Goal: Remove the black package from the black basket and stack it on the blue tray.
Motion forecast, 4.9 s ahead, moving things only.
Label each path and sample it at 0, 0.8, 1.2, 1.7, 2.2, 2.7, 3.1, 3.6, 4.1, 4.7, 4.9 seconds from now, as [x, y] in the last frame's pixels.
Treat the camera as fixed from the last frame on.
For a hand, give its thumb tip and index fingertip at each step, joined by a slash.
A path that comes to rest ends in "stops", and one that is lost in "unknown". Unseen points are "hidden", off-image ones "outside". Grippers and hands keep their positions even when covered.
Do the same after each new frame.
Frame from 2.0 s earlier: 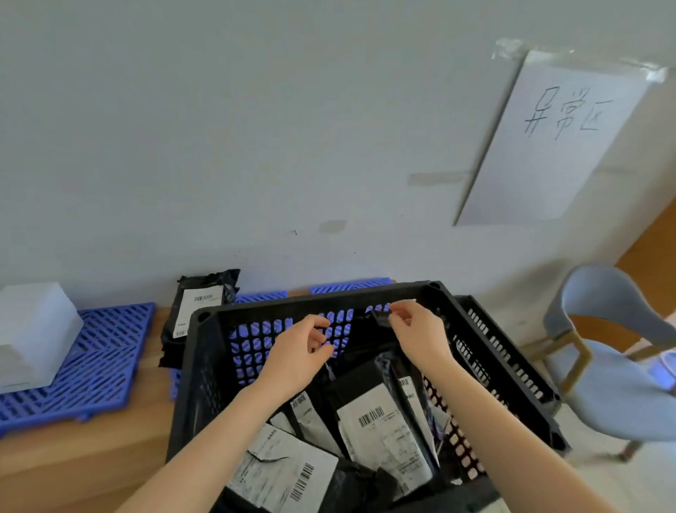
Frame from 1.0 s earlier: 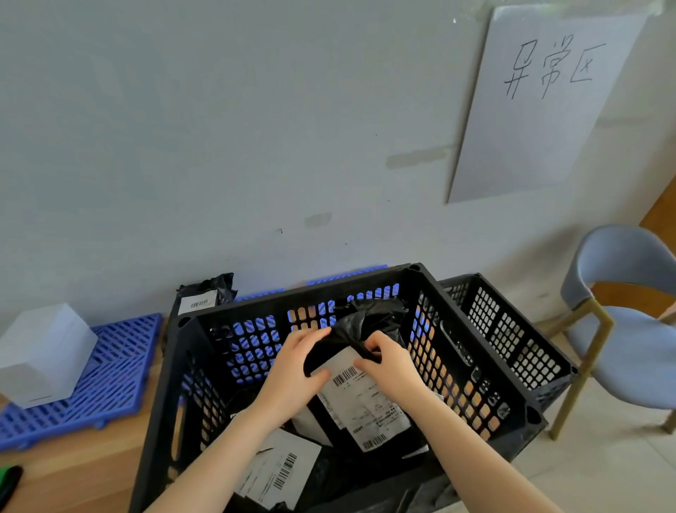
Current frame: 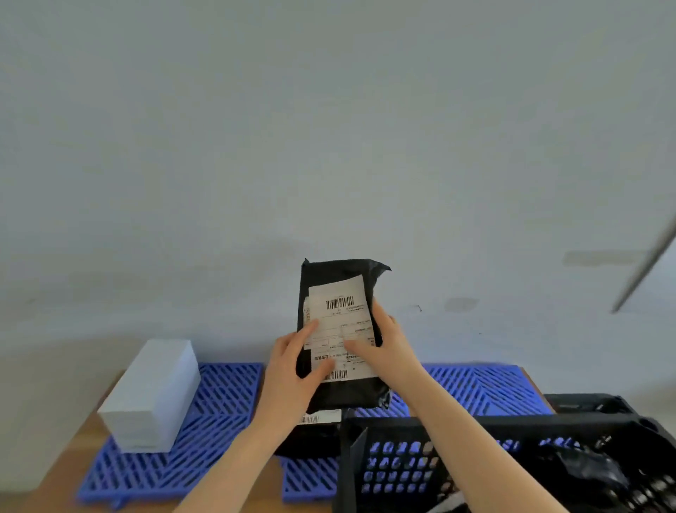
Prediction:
black package with white label: [340, 330] [316, 375] [319, 377] [330, 378] [330, 378] [330, 378] [330, 378] [330, 378] hidden hidden hidden
large black package with creased label: outside outside outside outside outside outside outside [471, 484] [358, 378] [326, 366] [325, 373]
left hand: [330, 358]/[315, 318] [308, 394]/[300, 371] [306, 391]/[297, 369] [326, 377]/[330, 359] outside/[436, 501] outside outside outside/[429, 447] [345, 405]/[320, 349] [312, 369]/[304, 333] [312, 381]/[303, 345]
right hand: [345, 340]/[360, 292] [330, 388]/[332, 351] [334, 380]/[336, 349] [378, 346]/[369, 342] outside outside outside [514, 484]/[520, 444] [385, 365]/[396, 330] [339, 359]/[343, 335] [333, 378]/[335, 348]

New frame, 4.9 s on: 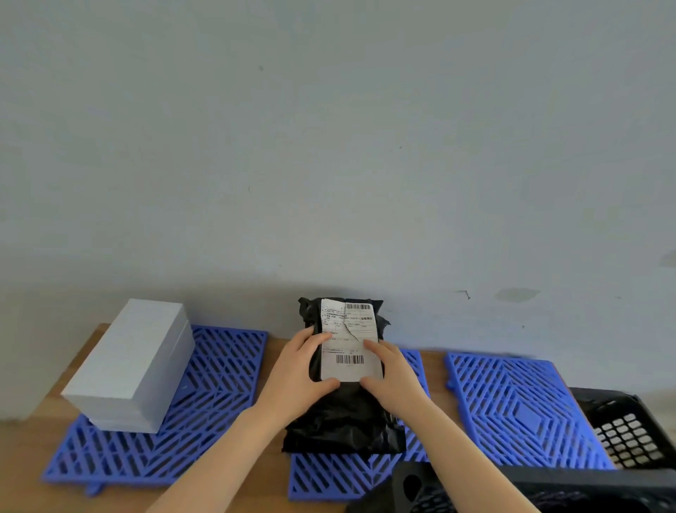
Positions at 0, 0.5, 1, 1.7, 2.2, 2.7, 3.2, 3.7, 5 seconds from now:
large black package with creased label: [349, 362] [348, 359] [343, 346] stops
small plain black package: outside outside outside outside outside outside outside outside [419, 376]
left hand: [340, 379]/[329, 330] [333, 372]/[318, 327] [455, 431]/[452, 389] outside outside outside outside outside [417, 426]/[411, 376]
right hand: [364, 377]/[367, 338] [370, 361]/[377, 329] [516, 405]/[502, 382] outside outside outside outside outside [446, 425]/[428, 366]

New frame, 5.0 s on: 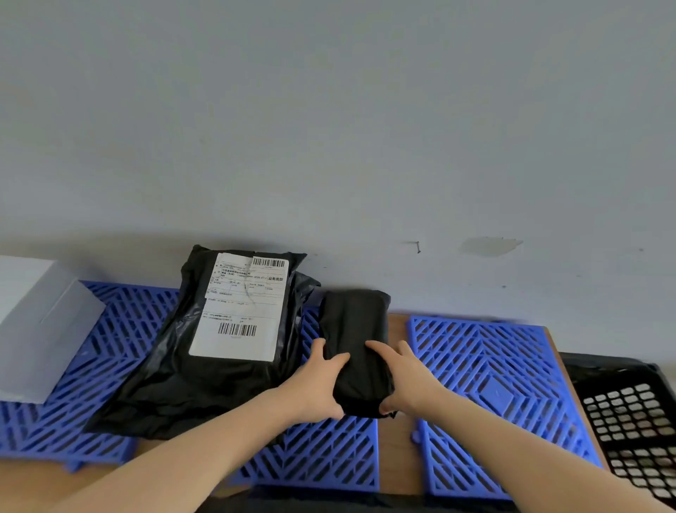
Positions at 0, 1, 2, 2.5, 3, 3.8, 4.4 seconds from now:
black plastic basket: [370, 503] [370, 503] [370, 503] outside outside outside outside
left hand: [337, 409]/[345, 346] [359, 361]/[371, 349] unknown
right hand: [377, 407]/[367, 335] [435, 376]/[425, 349] outside outside outside outside outside

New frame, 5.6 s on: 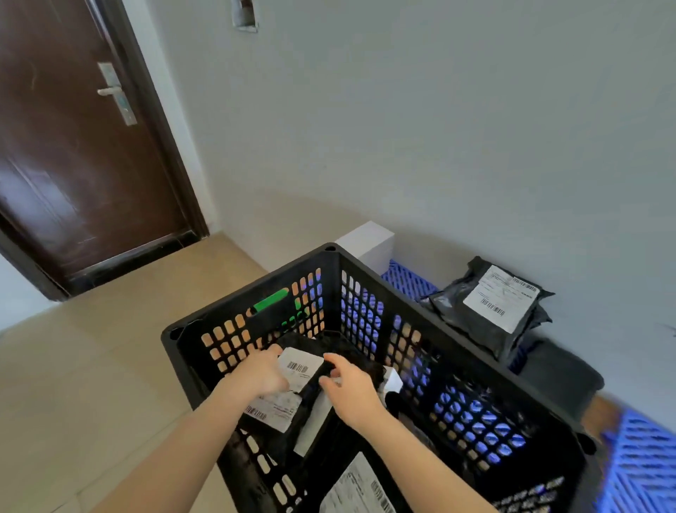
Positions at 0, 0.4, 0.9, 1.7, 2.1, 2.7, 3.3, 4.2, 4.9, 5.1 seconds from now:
black package with scuffed label: [285, 389] [284, 391] [295, 377] [469, 322] [614, 338] [559, 393] [568, 394] [582, 385] stops
black package with torn label: [316, 423] [316, 423] [316, 423] [316, 423] [316, 423] [316, 423] [316, 423] [316, 423] [312, 409] [311, 410]
left hand: [284, 387]/[277, 348] [271, 385]/[270, 345] [275, 382]/[277, 326] [439, 334]/[437, 270] [606, 343]/[617, 296] [555, 388]/[568, 356] [577, 379]/[576, 362] [352, 367]/[359, 356] [305, 417]/[326, 376] [305, 413]/[327, 375]
right hand: [319, 375]/[323, 352] [298, 389]/[312, 367] [311, 385]/[323, 350] [510, 356]/[536, 301] [675, 376]/outside [605, 414]/[621, 386] [618, 425]/[636, 399] [456, 372]/[445, 357] [330, 400]/[356, 380] [339, 396]/[342, 379]

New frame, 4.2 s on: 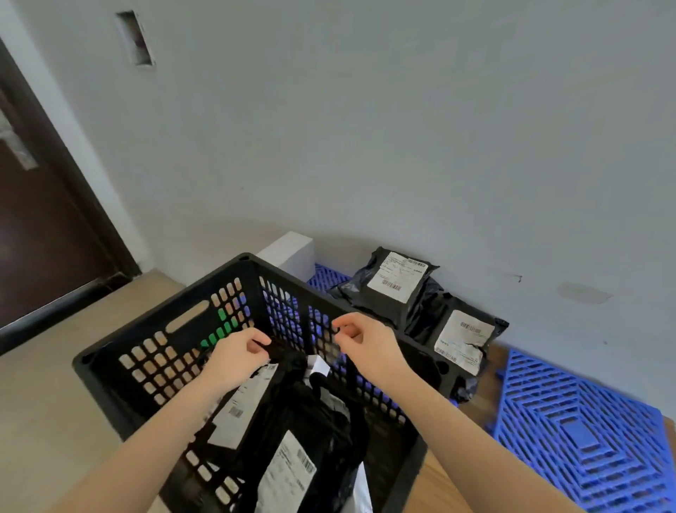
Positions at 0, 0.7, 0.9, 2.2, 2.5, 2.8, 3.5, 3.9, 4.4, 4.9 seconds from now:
black package with torn label: [245, 407] [244, 407] [244, 408] [416, 286] [492, 312] [505, 312] [456, 333] [463, 326] stops
left hand: [265, 354]/[270, 343] [235, 414]/[256, 376] [235, 411]/[256, 374] [390, 321]/[366, 251] [466, 337]/[454, 278] [480, 324]/[479, 277] [439, 336]/[451, 310] [452, 309]/[455, 291] [367, 297]/[378, 283] [295, 380]/[302, 359]
right hand: [341, 334]/[333, 325] [257, 393]/[280, 370] [264, 387]/[266, 372] [441, 323]/[468, 274] [515, 346]/[557, 306] [521, 342]/[545, 311] [470, 347]/[482, 325] [499, 338]/[508, 321] [468, 307]/[463, 291] [352, 335]/[343, 318]

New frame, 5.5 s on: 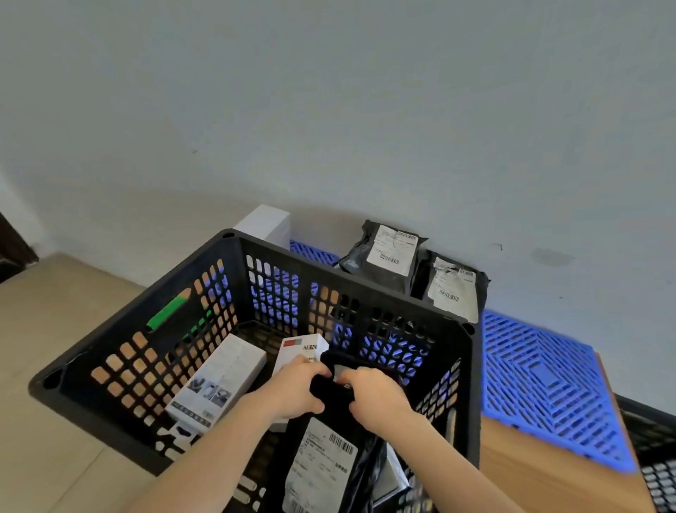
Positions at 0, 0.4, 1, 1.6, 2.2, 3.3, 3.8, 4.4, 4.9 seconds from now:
black package with peeling label: [322, 457] [335, 421] [460, 314] [520, 271] [473, 276] [465, 283] stops
black package with slit label: hidden hidden [371, 404] [371, 404] [371, 404] [371, 404] [362, 421] [344, 424] [399, 380]
left hand: [323, 405]/[331, 369] [332, 362]/[314, 302] [427, 322]/[428, 251] [476, 275]/[496, 230] [457, 276]/[461, 259] [425, 253]/[437, 242] [351, 362]/[362, 347] [334, 380]/[348, 367] [343, 386]/[354, 370]
right hand: [354, 399]/[336, 374] [368, 348]/[348, 333] [515, 251]/[518, 232] [561, 275]/[599, 240] [486, 293]/[492, 272] [518, 283]/[515, 268] [407, 321]/[398, 304] [374, 381]/[357, 365] [423, 329]/[406, 309]

